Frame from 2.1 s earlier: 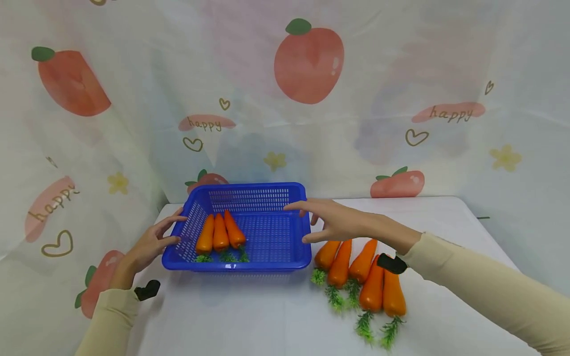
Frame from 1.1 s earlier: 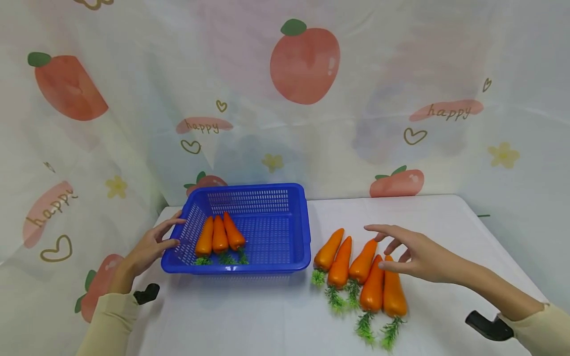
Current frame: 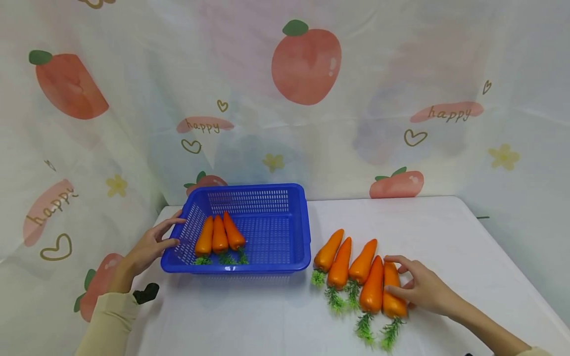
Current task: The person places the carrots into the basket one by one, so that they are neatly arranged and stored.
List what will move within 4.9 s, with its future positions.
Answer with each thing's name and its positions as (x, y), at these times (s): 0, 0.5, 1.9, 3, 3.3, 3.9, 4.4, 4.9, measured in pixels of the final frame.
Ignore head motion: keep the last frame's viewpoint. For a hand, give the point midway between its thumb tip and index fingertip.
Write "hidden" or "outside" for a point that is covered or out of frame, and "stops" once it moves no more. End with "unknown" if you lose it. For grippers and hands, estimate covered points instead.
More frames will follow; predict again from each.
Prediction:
orange carrot with green leaves: (394, 292) (392, 291) (407, 274) (405, 211) (381, 205) (313, 198) (272, 208) (254, 220)
right hand: (393, 275) (392, 277) (404, 261) (407, 199) (381, 194) (314, 186) (271, 195) (254, 210)

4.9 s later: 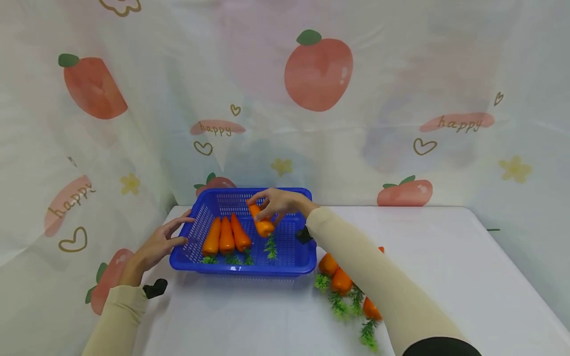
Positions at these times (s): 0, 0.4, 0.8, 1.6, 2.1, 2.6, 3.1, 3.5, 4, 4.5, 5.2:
orange carrot with green leaves: (262, 222) (255, 230) stops
orange carrot with green leaves: (371, 310) (371, 310) (371, 310) (371, 310) (371, 310) (371, 310) (371, 310) (371, 310) (371, 310) (371, 310) (376, 293)
right hand: (262, 212) (256, 220) (254, 224) (253, 227) (253, 225) (260, 212) (295, 212) (333, 231) (377, 255) (385, 272) (382, 281)

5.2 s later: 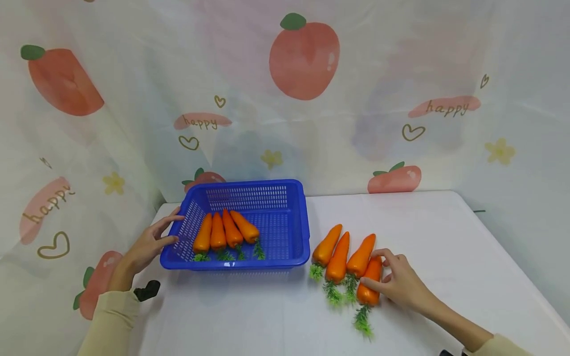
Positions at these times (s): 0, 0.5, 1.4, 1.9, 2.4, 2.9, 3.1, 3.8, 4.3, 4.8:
orange carrot with green leaves: (370, 283) (380, 279) (391, 280) (405, 241) (407, 208) (401, 197) (391, 194) (322, 185) (286, 190) (263, 202)
right hand: (375, 268) (381, 267) (389, 265) (403, 227) (407, 195) (402, 185) (391, 182) (321, 176) (285, 182) (262, 196)

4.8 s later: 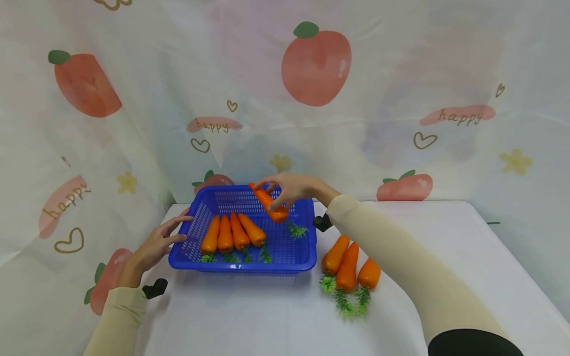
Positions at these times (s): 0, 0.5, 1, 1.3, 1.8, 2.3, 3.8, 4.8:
orange carrot with green leaves: (272, 205) (264, 220) (267, 225) stops
right hand: (270, 199) (264, 213) (266, 219) (266, 221) (266, 223) (265, 221) (316, 202) (367, 230)

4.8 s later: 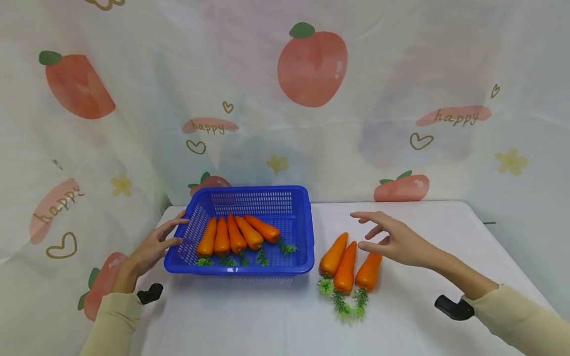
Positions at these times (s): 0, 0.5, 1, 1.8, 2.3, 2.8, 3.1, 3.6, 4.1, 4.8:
orange carrot with green leaves: (369, 271) (369, 271) (369, 271) (367, 267) (365, 265) (368, 267) (376, 263) (378, 249) (378, 230) (354, 217)
right hand: (365, 231) (374, 242) (378, 250) (372, 256) (369, 257) (369, 256) (371, 250) (371, 229) (367, 213) (346, 202)

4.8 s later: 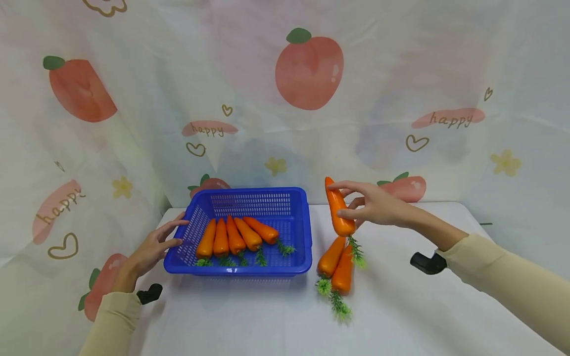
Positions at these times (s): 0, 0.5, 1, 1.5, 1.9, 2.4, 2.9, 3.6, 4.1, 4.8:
orange carrot with green leaves: (340, 211) (299, 201) (262, 202) (235, 211) (221, 221) (212, 230) stops
right hand: (343, 203) (302, 193) (263, 194) (237, 203) (225, 212) (217, 220) (216, 223) (216, 223) (215, 221) (225, 216)

